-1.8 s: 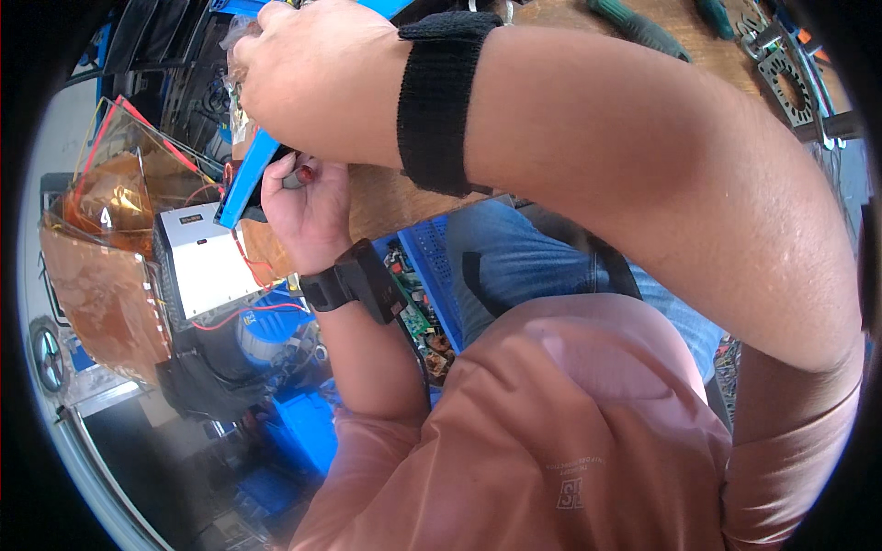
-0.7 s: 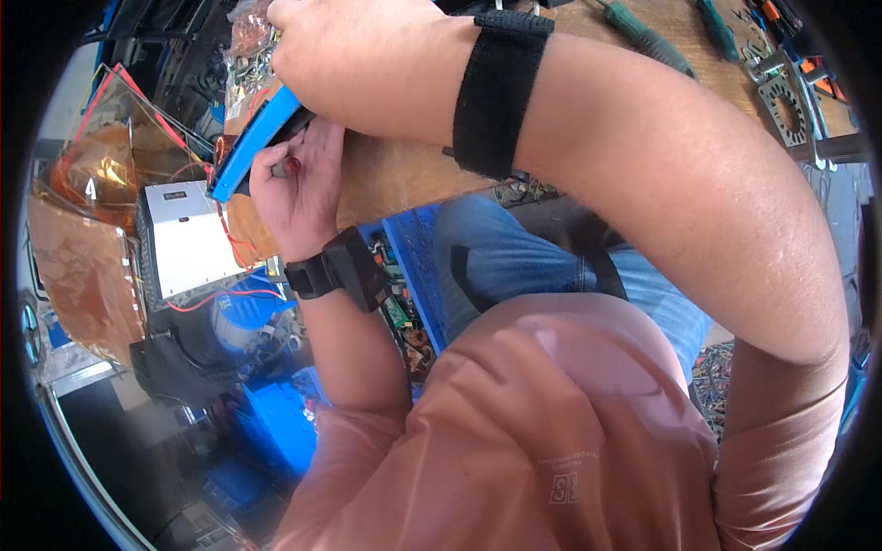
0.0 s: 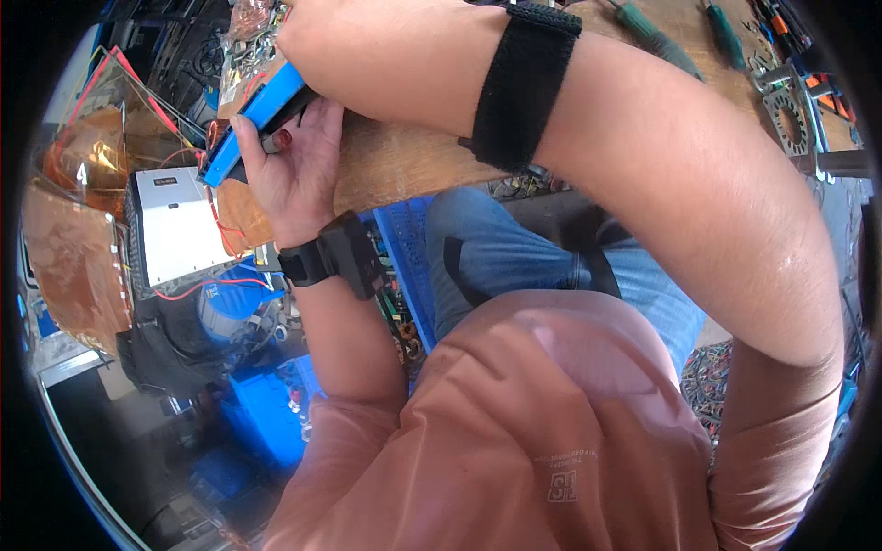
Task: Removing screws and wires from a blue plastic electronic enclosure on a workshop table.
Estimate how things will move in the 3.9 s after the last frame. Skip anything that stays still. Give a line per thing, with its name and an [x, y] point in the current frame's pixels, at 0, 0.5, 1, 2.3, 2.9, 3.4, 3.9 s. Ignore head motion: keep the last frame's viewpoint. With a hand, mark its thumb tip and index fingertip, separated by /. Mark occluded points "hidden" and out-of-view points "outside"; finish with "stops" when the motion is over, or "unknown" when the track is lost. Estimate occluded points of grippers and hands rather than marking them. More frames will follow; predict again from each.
blue enclosure panel: [281, 91] [281, 93] [297, 71] [344, 76] [328, 90] [345, 86] [345, 90]
large green-handled screwdriver: [648, 33] [648, 33] [648, 33] hidden [200, 137] [202, 150] [196, 163]
pliers with gray and red handles: [276, 141] [270, 141] [285, 145] [381, 183] [376, 190] [395, 183] [401, 181]
left hand: [236, 118]/[282, 75] [229, 104]/[276, 73] [245, 114]/[279, 93] [331, 143]/[348, 138] [326, 140]/[344, 129] [346, 136]/[359, 122] [349, 139]/[367, 122]
right hand: [345, 62]/[337, 31] [340, 65]/[326, 39] [337, 78]/[328, 60] unknown

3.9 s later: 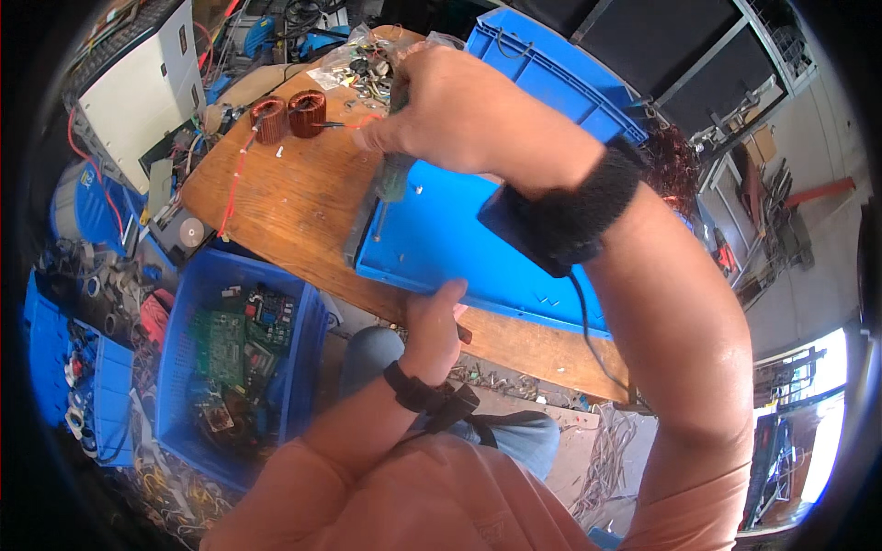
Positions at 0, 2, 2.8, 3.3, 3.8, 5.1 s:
right hand: [378, 136]/[417, 124] [391, 145]/[420, 132] [403, 150]/[423, 131] [393, 150]/[401, 130] [404, 146]/[415, 124] [408, 162]/[411, 136]

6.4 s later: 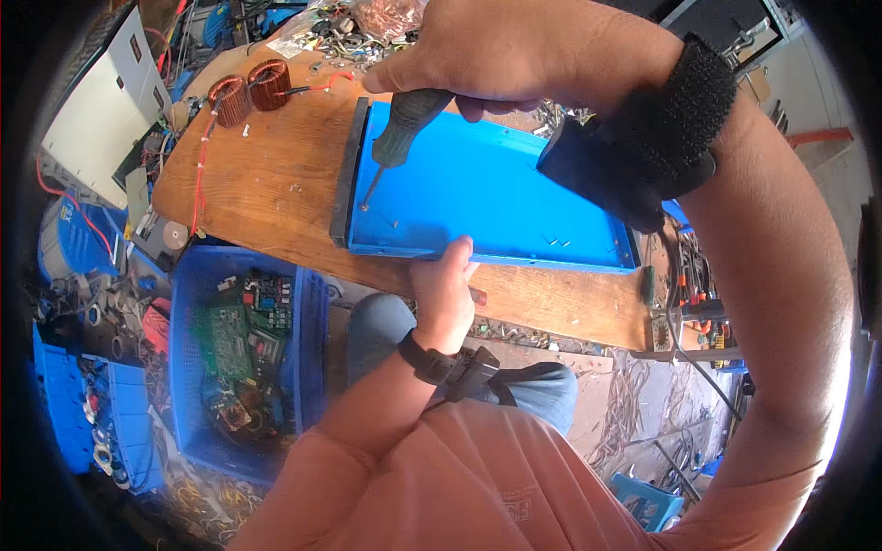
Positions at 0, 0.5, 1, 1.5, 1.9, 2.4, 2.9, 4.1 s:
blue enclosure panel: [485, 190] [486, 187] [476, 192] [477, 189] [487, 192] [486, 200] [503, 203] [534, 201]
large green-handled screwdriver: [398, 134] [392, 126] [372, 135] [381, 128] [390, 128] [384, 146] [683, 141] [645, 301]
pliers with gray and red handles: [477, 295] [481, 296] [474, 297] [473, 295] [485, 301] [483, 308] [454, 293] [464, 273]
left hand: [464, 235]/[466, 239] [469, 236]/[466, 233] [471, 236]/[468, 231] [470, 238]/[469, 238] [472, 247]/[473, 244] [464, 256]/[469, 253] [449, 247]/[455, 244] [456, 223]/[468, 228]
right hand: [404, 97]/[434, 88] [404, 72]/[402, 55] [385, 91]/[418, 62] [390, 90]/[416, 57] [382, 71]/[417, 58] [391, 103]/[423, 101] [716, 171]/[722, 151] [555, 262]/[554, 246]

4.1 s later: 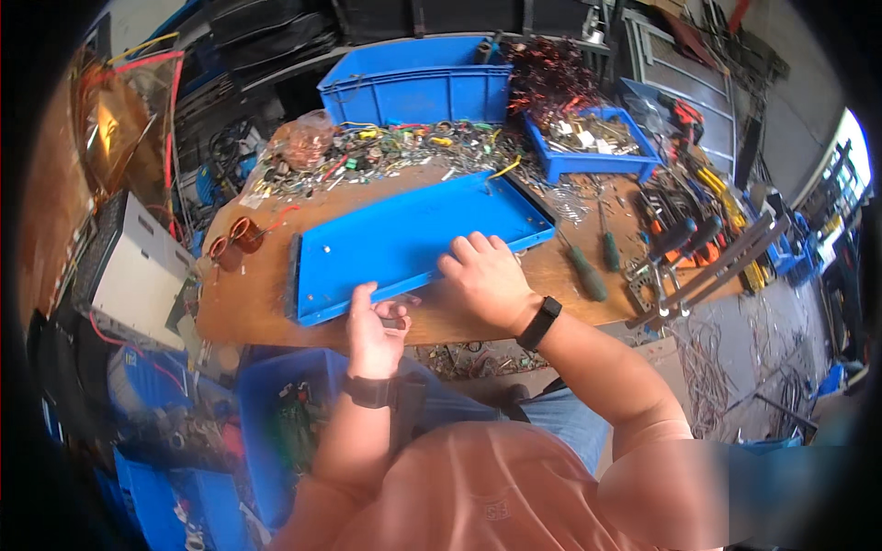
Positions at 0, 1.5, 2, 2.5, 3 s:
pliers with gray and red handles: [394, 317] [340, 296] [328, 294] [323, 301] [321, 302]
left hand: [368, 284]/[384, 284] [336, 271]/[356, 269] [319, 276]/[339, 276] [315, 289]/[330, 276] [297, 266]/[324, 272]
right hand: [458, 279]/[451, 267] [425, 236]/[422, 224] [433, 248]/[424, 237] [433, 257]/[426, 249] [434, 266]/[427, 257]

